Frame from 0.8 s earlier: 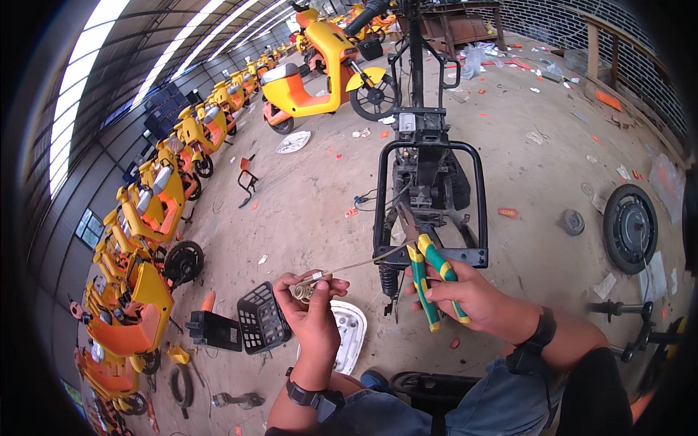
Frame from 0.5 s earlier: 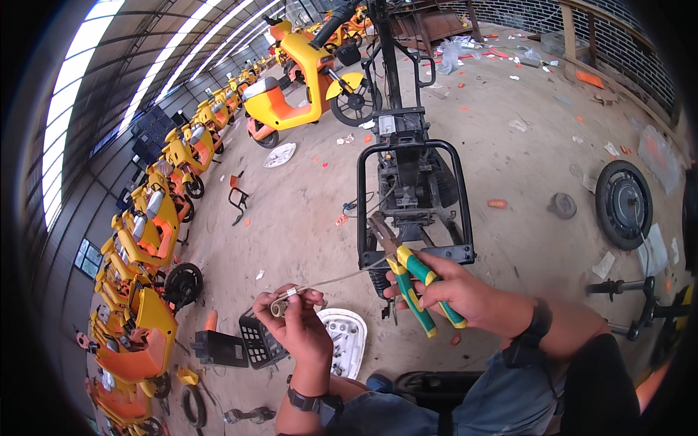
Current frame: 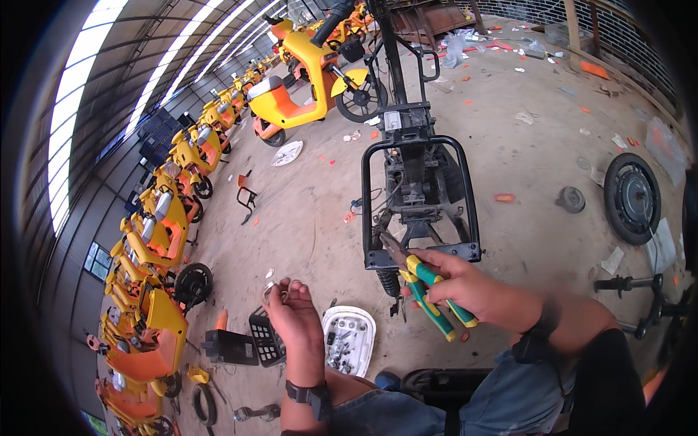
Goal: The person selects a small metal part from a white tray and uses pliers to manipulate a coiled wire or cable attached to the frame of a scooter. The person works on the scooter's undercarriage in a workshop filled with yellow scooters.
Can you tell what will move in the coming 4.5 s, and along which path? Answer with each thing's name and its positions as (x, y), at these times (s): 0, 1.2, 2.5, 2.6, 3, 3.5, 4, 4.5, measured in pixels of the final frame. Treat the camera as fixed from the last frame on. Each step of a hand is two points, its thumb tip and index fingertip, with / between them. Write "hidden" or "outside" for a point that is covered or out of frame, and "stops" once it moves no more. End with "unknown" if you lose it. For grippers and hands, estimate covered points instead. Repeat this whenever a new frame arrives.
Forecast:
green and yellow pliers: (420, 280) (440, 294) (417, 315) (419, 313) (436, 310) (424, 311) (419, 316) (424, 323)
metal lock cylinder with cable: (276, 292) (400, 302) (393, 312) (391, 311) (386, 304) (401, 313) (408, 323) (373, 356)
left hand: (278, 285)/(277, 284) (401, 307)/(399, 301) (387, 311)/(391, 309) (387, 309)/(391, 307) (385, 303)/(397, 307) (408, 313)/(410, 317) (418, 325)/(411, 328) (372, 308)/(386, 322)
right hand: (428, 298)/(405, 261) (411, 298)/(401, 286) (419, 319)/(395, 270) (418, 322)/(396, 275) (419, 320)/(413, 294) (407, 327)/(403, 307) (413, 329)/(406, 318) (417, 342)/(404, 319)

